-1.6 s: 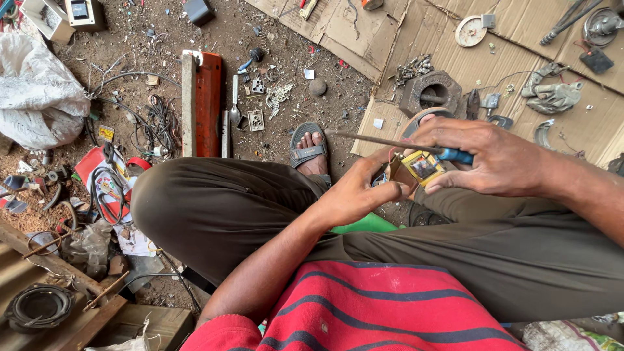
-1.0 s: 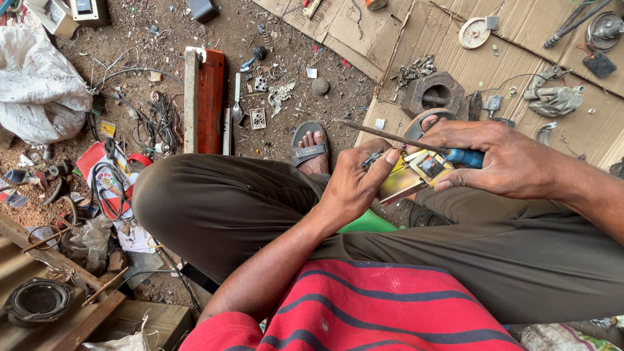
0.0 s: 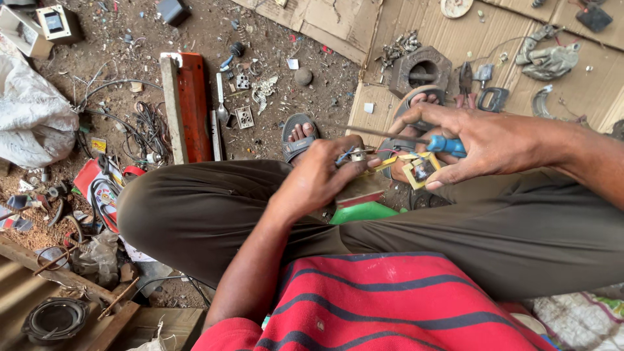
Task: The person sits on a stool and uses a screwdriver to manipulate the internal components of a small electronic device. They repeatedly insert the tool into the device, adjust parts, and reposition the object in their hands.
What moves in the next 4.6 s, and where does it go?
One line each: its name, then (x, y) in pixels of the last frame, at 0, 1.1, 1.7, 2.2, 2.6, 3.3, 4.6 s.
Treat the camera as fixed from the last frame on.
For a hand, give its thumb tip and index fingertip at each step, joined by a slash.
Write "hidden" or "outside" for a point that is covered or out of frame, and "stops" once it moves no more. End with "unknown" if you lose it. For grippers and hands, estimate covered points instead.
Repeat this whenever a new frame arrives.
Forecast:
blue-handled screwdriver: (405, 137) (412, 120) (417, 75) (423, 119) (421, 74) (406, 84) (392, 163)
small transformer with copper coil: (421, 170) (426, 141) (419, 137) (398, 135) (423, 117) (417, 124) (401, 140)
brass-coloured metal device casing: (361, 175) (324, 132) (353, 139) (370, 137) (387, 144) (374, 140) (381, 147)
left hand: (370, 164)/(362, 155) (304, 108)/(321, 123) (340, 128)/(360, 105) (372, 145)/(375, 114) (384, 165)/(381, 142) (374, 155)/(378, 137) (377, 165)/(374, 126)
right hand: (429, 191)/(397, 133) (423, 160)/(409, 133) (434, 142)/(411, 112) (412, 150)/(401, 130) (422, 124)/(405, 117) (411, 138)/(399, 117) (415, 198)/(409, 159)

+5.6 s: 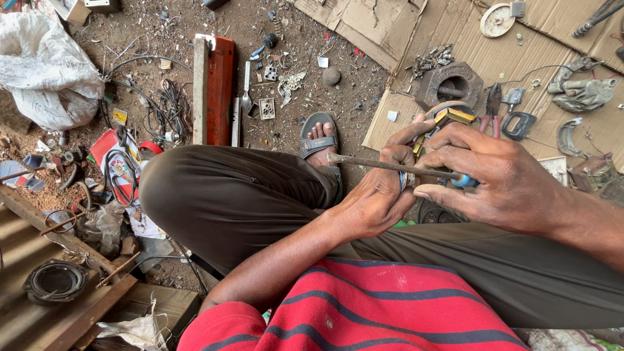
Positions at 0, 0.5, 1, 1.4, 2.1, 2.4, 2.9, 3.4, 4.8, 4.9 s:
blue-handled screwdriver: (409, 170) (399, 170) (399, 172) (514, 62) (545, 40) (509, 42) (478, 96) (485, 110) (610, 26) outside
small transformer with copper coil: (425, 146) (424, 143) (422, 147) (505, 120) (521, 94) (503, 95) (499, 117) (494, 105) (521, 134) (522, 131)
brass-coloured metal device casing: (419, 154) (416, 153) (410, 159) (361, 136) (288, 81) (291, 115) stops
left hand: (423, 185)/(401, 139) (420, 186)/(411, 149) (420, 186)/(424, 143) (368, 112)/(354, 117) (281, 44)/(249, 61) (315, 35)/(293, 29) (476, 107)/(492, 76) (487, 131)/(492, 82) (502, 131)/(518, 99) (502, 137)/(518, 100)
right hand: (427, 200)/(426, 167) (423, 194)/(424, 165) (422, 187)/(423, 159) (470, 117)/(467, 104) (494, 111)/(486, 83) (490, 125)/(478, 79) (490, 148)/(503, 86) (506, 151)/(519, 115) (556, 126)/(553, 116) (572, 123)/(561, 114)

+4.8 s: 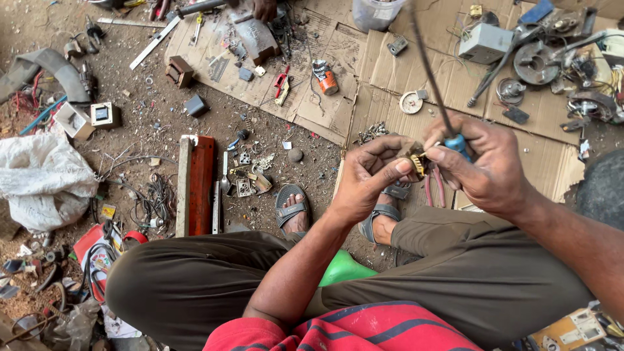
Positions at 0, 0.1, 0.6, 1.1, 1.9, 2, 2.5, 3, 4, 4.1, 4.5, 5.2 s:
blue-handled screwdriver: (436, 93) (445, 87) (449, 89) (432, 110) (421, 133) (425, 154) (421, 122) (411, 120) (447, 148) (416, 150) (408, 146) (420, 140)
small transformer with copper coil: (417, 163) (416, 160) (406, 158) (403, 156) (406, 159) (405, 161) (403, 157) (404, 156) (412, 160) (410, 163) (415, 165) (414, 160)
left hand: (405, 162)/(412, 143) (405, 166)/(412, 143) (405, 172)/(405, 138) (403, 173)/(400, 137) (387, 160)/(409, 144) (384, 163)/(412, 145) (403, 174)/(403, 140) (401, 169)/(403, 140) (407, 166)/(419, 138) (409, 166)/(419, 138) (415, 171)/(418, 139) (413, 167)/(415, 142)
right hand: (432, 152)/(430, 147) (438, 148)/(432, 145) (435, 159)/(435, 137) (420, 169)/(429, 148) (426, 180)/(428, 168) (426, 186)/(426, 173) (425, 167)/(426, 152) (421, 166)/(429, 153) (436, 171)/(442, 145) (429, 173)/(432, 148) stops

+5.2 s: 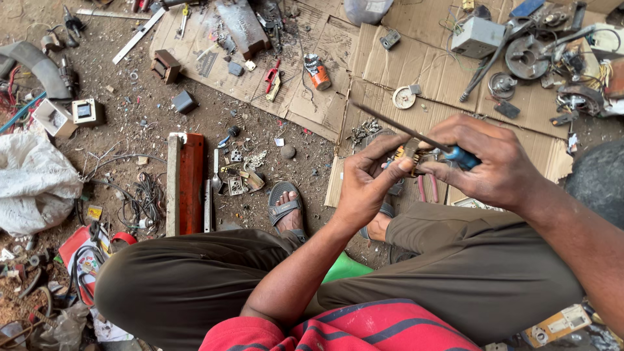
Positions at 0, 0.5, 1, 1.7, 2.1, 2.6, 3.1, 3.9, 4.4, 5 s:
blue-handled screwdriver: (417, 136) (425, 114) (418, 126) (406, 168) (405, 169) (401, 172) (400, 164) (375, 180) (384, 186) (394, 169)
small transformer with copper coil: (410, 156) (412, 155) (354, 140) (314, 146) (311, 147) (313, 147) (316, 149) (377, 170) (366, 162) (371, 177)
left hand: (410, 164)/(411, 138) (424, 181)/(411, 137) (373, 155)/(357, 122) (272, 147)/(328, 133) (269, 161)/(320, 123) (270, 157)/(320, 130) (277, 160)/(307, 121) (352, 172)/(383, 162) (329, 155)/(364, 144) (336, 176)/(365, 150)
right hand: (429, 168)/(433, 146) (431, 154)/(434, 143) (432, 159)/(439, 141) (446, 189)/(415, 166) (445, 191)/(413, 167) (441, 198)/(409, 173) (430, 193)/(416, 161) (393, 195)/(388, 179) (386, 207)/(381, 196) (392, 187)/(395, 165)

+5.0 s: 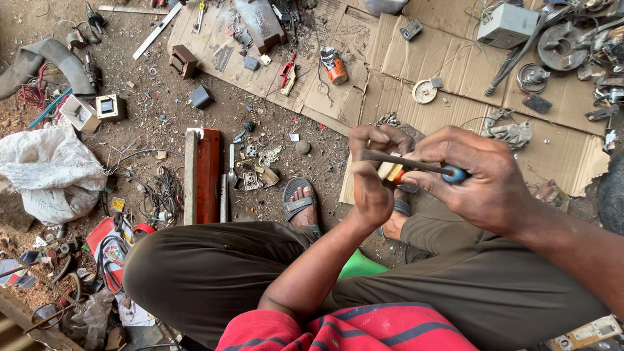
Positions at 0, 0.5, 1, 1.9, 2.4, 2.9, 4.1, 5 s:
blue-handled screwdriver: (417, 165) (408, 173) (404, 185) (459, 250) (562, 301) outside (452, 220) (452, 213)
small transformer with copper coil: (392, 173) (398, 175) (364, 148) (444, 170) (450, 203) (468, 233) (391, 185) (396, 199)
left hand: (356, 172)/(387, 145) (374, 183)/(381, 147) (321, 121)/(368, 128) (439, 192)/(428, 146) (436, 213)/(446, 180) (444, 220)/(455, 191) (396, 195)/(389, 175) (393, 212)/(396, 189)
right hand: (414, 183)/(418, 160) (413, 184)/(418, 166) (415, 181)/(420, 175) (434, 195)/(451, 151) (473, 210)/(476, 183) (468, 265)/(483, 218) (427, 237)/(435, 232) (398, 207)/(404, 192)

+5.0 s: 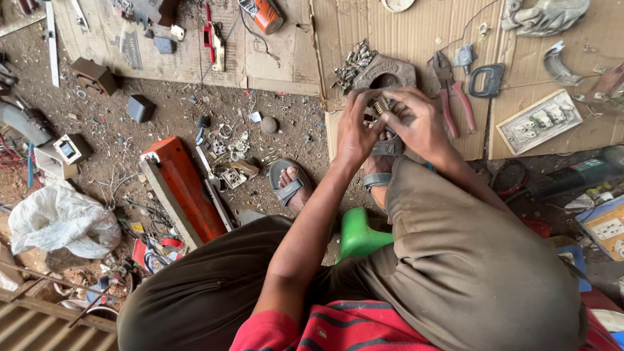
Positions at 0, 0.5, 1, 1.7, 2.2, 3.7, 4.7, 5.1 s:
blue-handled screwdriver: (432, 135) (411, 148) stops
small transformer with copper coil: (381, 107) (401, 73) (410, 75) (400, 97) (402, 67) (413, 82) (450, 82) (421, 93)
left hand: (384, 123)/(378, 92) (355, 108)/(346, 88) (353, 104)/(346, 86) (355, 107)/(338, 88) (357, 102)/(341, 82) (358, 109)/(350, 93) (365, 109)/(351, 92) (380, 115)/(376, 98)
right hand: (386, 117)/(388, 93) (405, 70)/(397, 61) (398, 79)/(406, 58) (402, 87)/(399, 68) (400, 88)/(396, 68) (412, 88)/(414, 74) (438, 84)/(449, 66) (412, 98)/(438, 65)

